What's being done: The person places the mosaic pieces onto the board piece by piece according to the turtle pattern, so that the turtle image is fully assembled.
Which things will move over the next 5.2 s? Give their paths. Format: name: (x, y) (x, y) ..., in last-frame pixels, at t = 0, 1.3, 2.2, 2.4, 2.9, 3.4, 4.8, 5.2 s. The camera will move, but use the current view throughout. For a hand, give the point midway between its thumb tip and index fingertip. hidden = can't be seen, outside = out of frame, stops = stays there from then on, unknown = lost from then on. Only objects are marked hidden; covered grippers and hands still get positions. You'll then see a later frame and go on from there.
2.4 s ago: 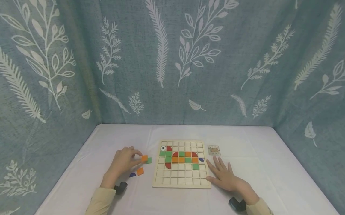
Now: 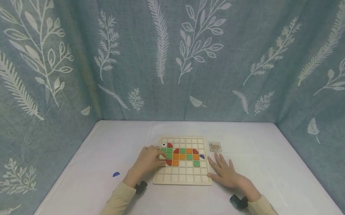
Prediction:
orange square tile: hidden (140, 168) (152, 165) (157, 163) (165, 163) (175, 162) (189, 164) (189, 164)
left hand: (160, 159) (135, 167) (146, 164) (150, 163) (158, 162) (167, 161) (182, 162) (181, 162)

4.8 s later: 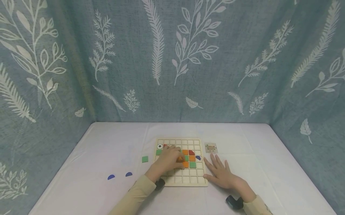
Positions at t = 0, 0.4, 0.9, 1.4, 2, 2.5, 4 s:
green square tile: (145, 159) (145, 159) (145, 159) hidden hidden (145, 159) (165, 157)
left hand: (178, 163) (178, 163) (175, 162) (164, 157) (147, 154) (139, 157) (156, 157)

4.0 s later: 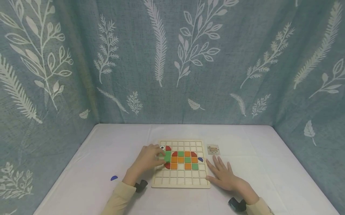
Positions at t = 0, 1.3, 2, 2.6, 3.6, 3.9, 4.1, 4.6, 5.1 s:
green square tile: (168, 158) (181, 166) stops
left hand: (159, 158) (173, 164) (171, 164) (157, 164) (123, 170) (118, 172) (115, 173) (111, 175) (112, 174)

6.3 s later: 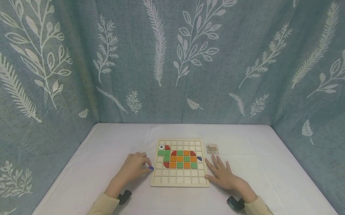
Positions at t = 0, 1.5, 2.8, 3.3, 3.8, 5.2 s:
blue semicircle tile: (151, 168) (173, 173) stops
blue semicircle tile: (130, 174) (130, 174) hidden hidden (131, 174) (151, 169)
left hand: (145, 167) (167, 171) (146, 169) (133, 169) (126, 173) (145, 168)

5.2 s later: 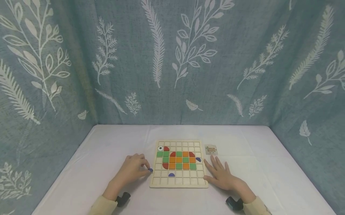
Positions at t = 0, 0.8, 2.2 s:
blue semicircle tile: (150, 170) (168, 170) hidden
left hand: (144, 169) (162, 170) unknown

